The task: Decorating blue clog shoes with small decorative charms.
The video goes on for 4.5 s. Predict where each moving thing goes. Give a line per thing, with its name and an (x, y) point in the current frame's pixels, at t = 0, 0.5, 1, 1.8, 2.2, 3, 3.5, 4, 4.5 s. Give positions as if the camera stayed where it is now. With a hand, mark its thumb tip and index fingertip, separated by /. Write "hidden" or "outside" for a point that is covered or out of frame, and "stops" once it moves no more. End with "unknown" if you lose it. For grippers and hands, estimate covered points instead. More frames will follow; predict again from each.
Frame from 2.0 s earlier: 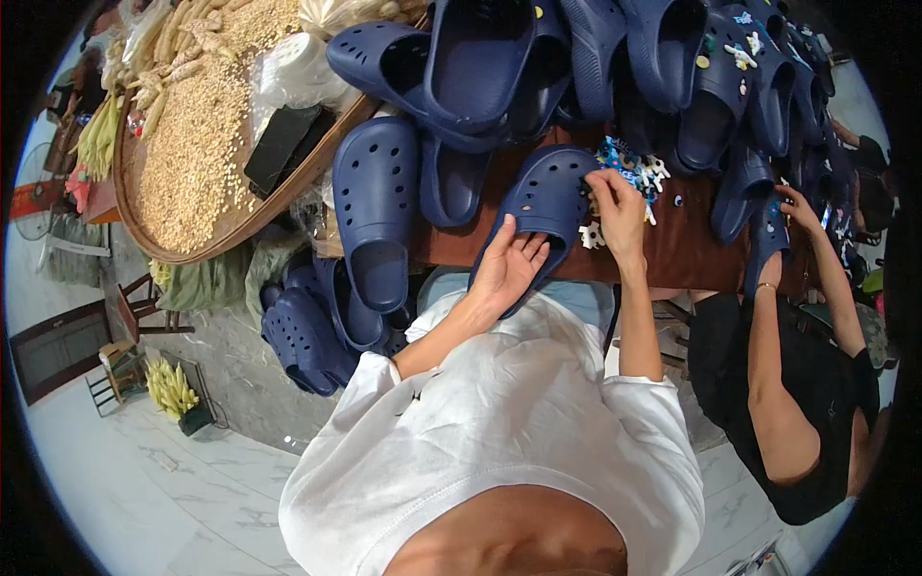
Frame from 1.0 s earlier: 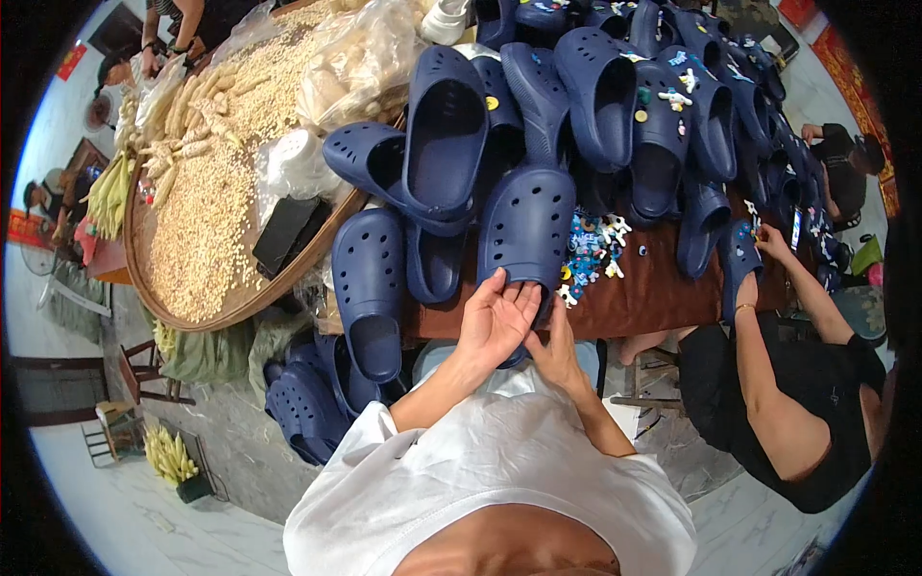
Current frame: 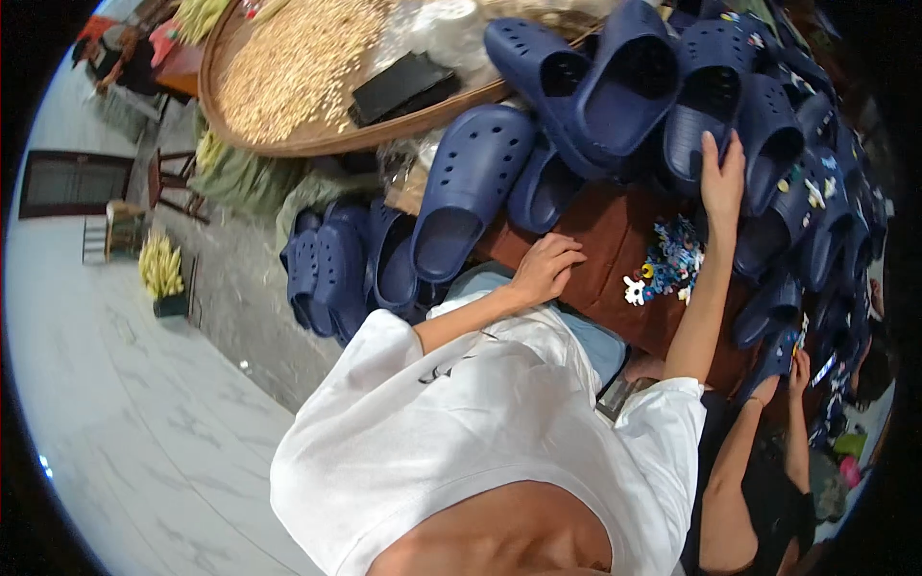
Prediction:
navy blue clog: (706, 98) (703, 187) stops
navy blue clog: (468, 187) (468, 187) (468, 187) (468, 187) (468, 187) (456, 211) (570, 282) (576, 270) (569, 270)
white cartoon character charm: (634, 291) (634, 291) (634, 291) (634, 291) (634, 291) (634, 291) (634, 291) (650, 289) (625, 247)
left hand: (565, 267)/(579, 257) (568, 276)/(580, 261) (574, 271)/(577, 257) (571, 289)/(580, 271) (516, 272)/(515, 267) (442, 220)/(446, 226) (545, 298)/(547, 285) (574, 258)/(583, 253) (572, 282)/(588, 253)
right hand: (707, 133)/(732, 129) (653, 221)/(659, 205) (581, 262)/(577, 244) (565, 244)/(565, 233) (586, 245)/(586, 233) (590, 270)/(593, 258) (623, 300)/(641, 290) (657, 292)/(655, 285) (637, 247)/(636, 240)

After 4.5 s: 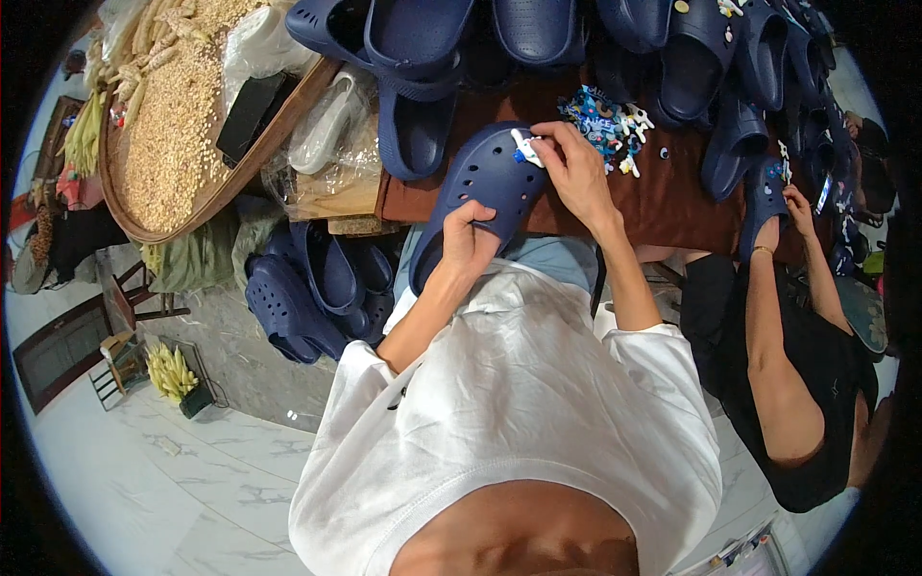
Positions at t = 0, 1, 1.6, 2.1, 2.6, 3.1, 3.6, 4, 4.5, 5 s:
navy blue clog: (478, 199) (465, 225) (471, 219) (473, 220) (478, 201) (480, 199) (481, 195) (478, 196) (475, 209) (475, 212)
white cartoon character charm: (526, 147) (524, 180) (519, 171) (518, 168) (504, 146) (510, 143) (511, 142) (511, 144) (517, 160) (516, 162)
blue flower charm: hidden hidden hidden hidden hidden (591, 170) (536, 164) (523, 174) (524, 193) (522, 196)
left hand: (486, 210)/(496, 171) (480, 244)/(479, 240) (474, 223)/(488, 188) (476, 224)/(491, 187) (466, 199)/(482, 173) (466, 184)/(481, 171) (472, 193)/(491, 168) (485, 200)/(496, 170) (491, 235)/(495, 210) (494, 237)/(495, 224)
right hand: (541, 141)/(539, 134) (530, 180)/(524, 153) (521, 183)/(523, 156) (523, 182)/(525, 155) (591, 181)/(592, 173) (585, 178)/(591, 172) (538, 173)/(544, 163) (529, 182)/(533, 170) (525, 197)/(549, 168) (520, 199)/(543, 163)

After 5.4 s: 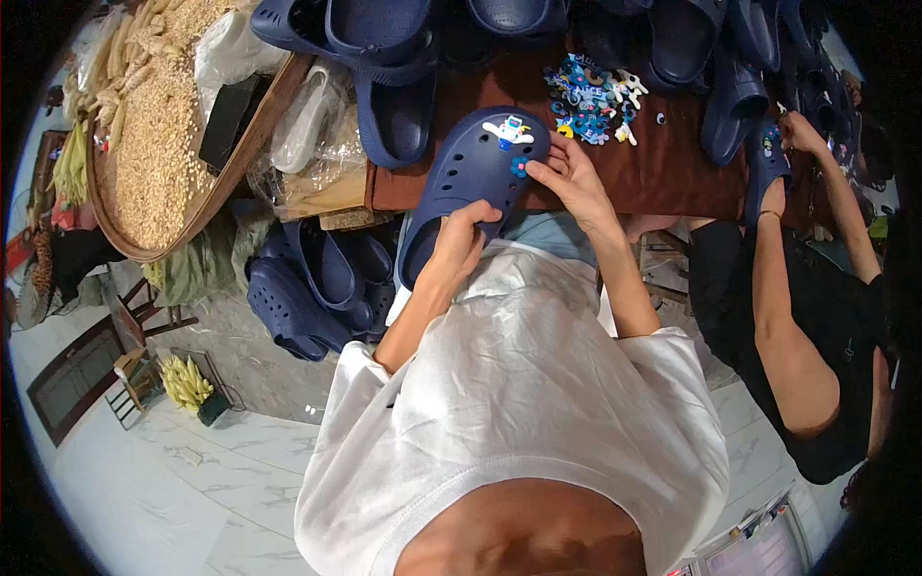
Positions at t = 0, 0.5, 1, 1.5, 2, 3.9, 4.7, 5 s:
navy blue clog: (471, 190) (470, 191) (472, 185) (475, 177) (473, 175) (473, 175) (465, 170) (462, 181)
white cartoon character charm: (507, 132) (505, 135) (502, 126) (500, 118) (494, 117) (495, 119) (488, 104) (497, 113)
blue flower charm: (520, 167) (515, 168) (516, 160) (518, 151) (512, 148) (513, 153) (508, 135) (512, 145)
small red charm: hidden hidden hidden hidden hidden (508, 171) (504, 152) (507, 163)
left hand: (494, 213)/(491, 186) (496, 217)/(494, 188) (485, 182)/(484, 172) (492, 186)/(486, 175) (489, 185)/(483, 176) (498, 189)/(490, 169) stops
right hand: (527, 166)/(540, 132) (519, 166)/(539, 129) (556, 146)/(562, 130) (575, 142)/(573, 135) (551, 136)/(557, 120) (514, 172)/(529, 143) (531, 175)/(524, 166) (516, 182)/(512, 175)

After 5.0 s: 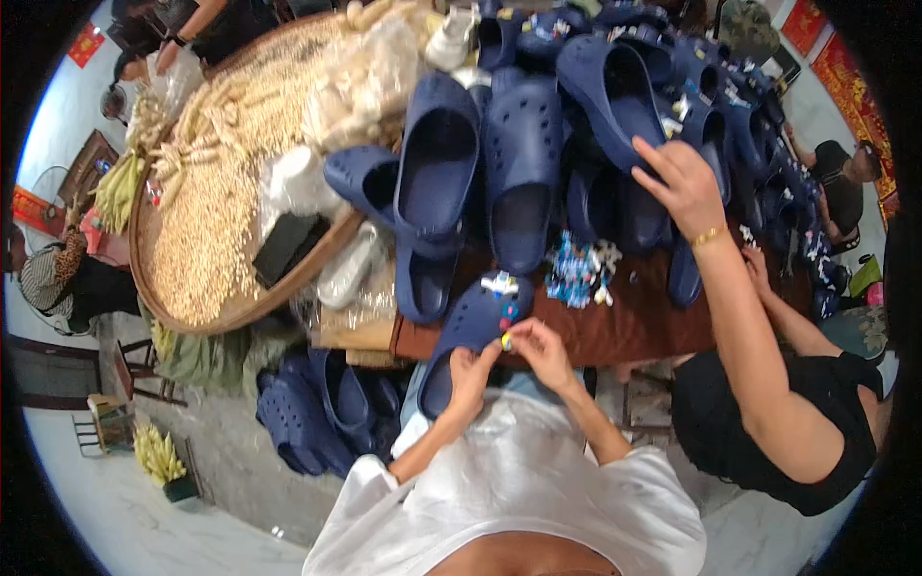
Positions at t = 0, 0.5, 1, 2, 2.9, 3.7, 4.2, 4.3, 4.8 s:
navy blue clog: (521, 166) (521, 166) (521, 166) (521, 166) (530, 176) (592, 156) (585, 172) stops
white cartoon character charm: (500, 284) (500, 285) (497, 282) (502, 280) (501, 287) (508, 295) (519, 300) (525, 307) (534, 309)
blue flower charm: (510, 310) (509, 310) (504, 310) (511, 306) (509, 312) (515, 325) (521, 329) (524, 335) (528, 341)
small red charm: (506, 324) (505, 323) (496, 322) (505, 318) (504, 327) (508, 339) (513, 342) (514, 347) (518, 352)
round yellow charm: (506, 341) (505, 339) (496, 339) (505, 335) (503, 345) (506, 356) (509, 358) (509, 362) (509, 366)
blue NICE lettering charm: hidden hidden hidden hidden hidden hidden hidden (558, 259) (507, 313)
left hand: (498, 344)/(497, 336) (503, 339)/(498, 332) (493, 335)/(488, 326) (488, 331)/(491, 339) (459, 326)/(475, 311) (466, 338)/(473, 319) (471, 337)/(479, 323) (474, 338)/(484, 324) (482, 346)/(489, 330)
right hand: (512, 340)/(509, 333) (510, 339)/(508, 333) (501, 351)/(500, 336) (502, 346)/(507, 330) (558, 249)/(553, 246) (625, 171)/(595, 171) (555, 260)/(563, 252) (555, 261)/(562, 254) (527, 308)/(525, 304)

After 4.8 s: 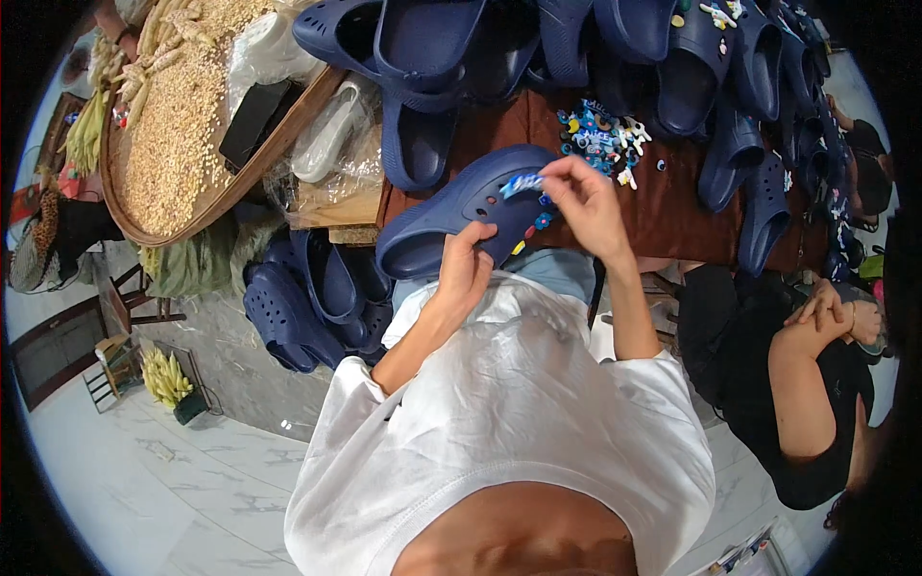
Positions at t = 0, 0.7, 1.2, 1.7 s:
blue NICE lettering charm: (520, 184) (497, 205) (492, 207) (490, 196)
left hand: (488, 222)/(497, 204) (494, 203)/(490, 195) (491, 201)/(486, 193) (469, 191)/(482, 191)
right hand: (546, 180)/(543, 176) (512, 207)/(518, 192) (517, 214)/(519, 200) (534, 207)/(552, 187)

